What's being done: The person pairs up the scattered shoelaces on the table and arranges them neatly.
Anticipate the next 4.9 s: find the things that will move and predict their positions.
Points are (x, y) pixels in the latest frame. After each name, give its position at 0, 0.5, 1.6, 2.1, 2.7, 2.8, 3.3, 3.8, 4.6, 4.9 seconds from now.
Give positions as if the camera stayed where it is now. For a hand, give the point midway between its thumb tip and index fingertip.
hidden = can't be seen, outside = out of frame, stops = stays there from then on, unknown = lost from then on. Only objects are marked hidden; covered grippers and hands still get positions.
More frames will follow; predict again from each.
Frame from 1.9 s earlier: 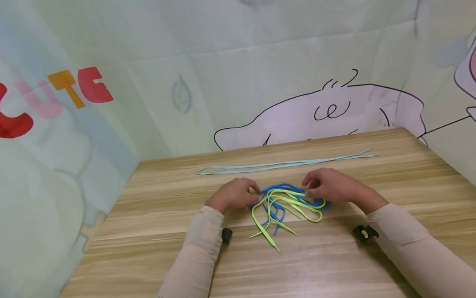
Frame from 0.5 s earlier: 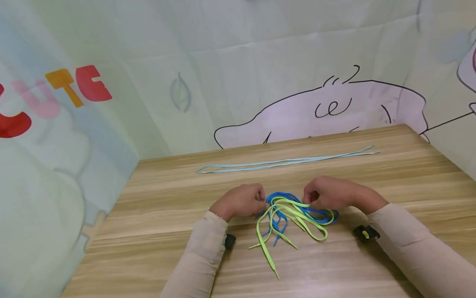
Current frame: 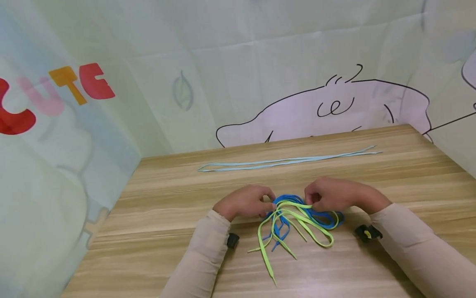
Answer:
neon green shoelace: (303, 206) (305, 200) (301, 184) (297, 174) (292, 169) (291, 167) (287, 163) (286, 155) (286, 150) (287, 147)
neon green shoelace: (315, 229) (324, 237) stops
left hand: (266, 204) (268, 208) (280, 198) (269, 182) (252, 168) (250, 167) (238, 159) (231, 153) (226, 151) (225, 152)
right hand: (303, 206) (301, 201) (293, 181) (296, 172) (298, 169) (297, 169) (295, 162) (304, 156) (312, 150) (317, 145)

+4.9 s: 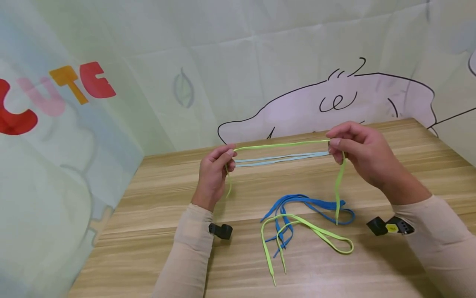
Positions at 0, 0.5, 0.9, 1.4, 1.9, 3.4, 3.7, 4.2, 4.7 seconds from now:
neon green shoelace: (289, 143) (289, 143) (289, 145) (290, 146) (291, 147) (295, 158) (294, 161) (295, 163) (297, 168)
left hand: (226, 149) (225, 150) (225, 152) (227, 154) (226, 154) (228, 168) (225, 170) (223, 172) (221, 175)
right hand: (319, 141) (322, 139) (323, 138) (323, 138) (326, 136) (339, 144) (342, 146) (346, 148) (353, 155)

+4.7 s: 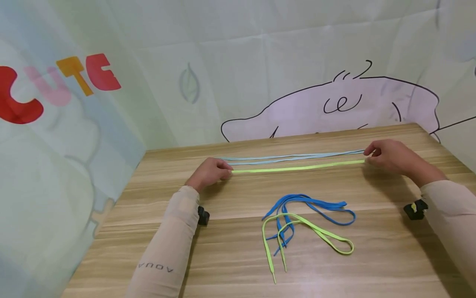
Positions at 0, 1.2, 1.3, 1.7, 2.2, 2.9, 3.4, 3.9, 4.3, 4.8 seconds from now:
left hand: (223, 172) (218, 177) (218, 176) (225, 173) (227, 173) (234, 171) (245, 176) (255, 185) (258, 191) (264, 198)
right hand: (355, 158) (365, 163) (365, 163) (360, 161) (355, 161) (345, 163) (337, 166) (324, 172) (317, 177) (305, 184)

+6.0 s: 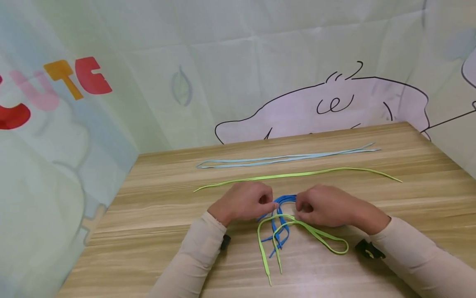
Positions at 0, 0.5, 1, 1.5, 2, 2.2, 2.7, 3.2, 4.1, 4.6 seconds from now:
neon green shoelace: (324, 234) (326, 233) (326, 233) (327, 231) (324, 233) (324, 233) (327, 224) (324, 218) (297, 194) (296, 185)
left hand: (263, 206) (267, 206) (268, 207) (276, 208) (279, 213) (277, 213) (277, 207) (274, 204) (267, 198) (263, 189)
right hand: (287, 213) (291, 224) (293, 220) (289, 212) (285, 211) (285, 211) (286, 207) (286, 209) (290, 198) (298, 190)

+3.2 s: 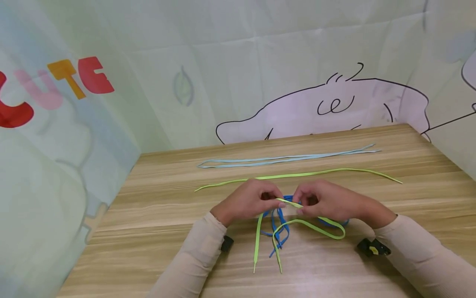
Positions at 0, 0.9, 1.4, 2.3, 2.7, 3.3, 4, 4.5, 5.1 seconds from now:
neon green shoelace: (324, 219) (297, 194) (297, 185) (297, 174) (295, 170) (296, 165) (296, 157) (297, 150) (298, 149)
left hand: (275, 204) (268, 198) (263, 189) (254, 176) (252, 174) (245, 170) (237, 166) (230, 160) (223, 159)
right hand: (287, 209) (290, 198) (298, 190) (304, 182) (308, 177) (318, 168) (327, 157) (335, 149) (344, 144)

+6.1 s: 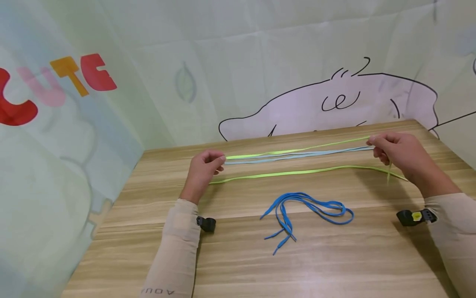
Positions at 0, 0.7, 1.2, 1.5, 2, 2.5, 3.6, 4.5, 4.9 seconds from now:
neon green shoelace: (300, 149) (297, 161) (297, 166) (297, 169) stops
left hand: (216, 157) (215, 162) (214, 165) (214, 168) (215, 174) (214, 170) (226, 170) (241, 178) (250, 181)
right hand: (358, 144) (355, 150) (352, 149) (351, 150) (351, 154) (356, 159) (347, 160) (322, 171) (313, 178)

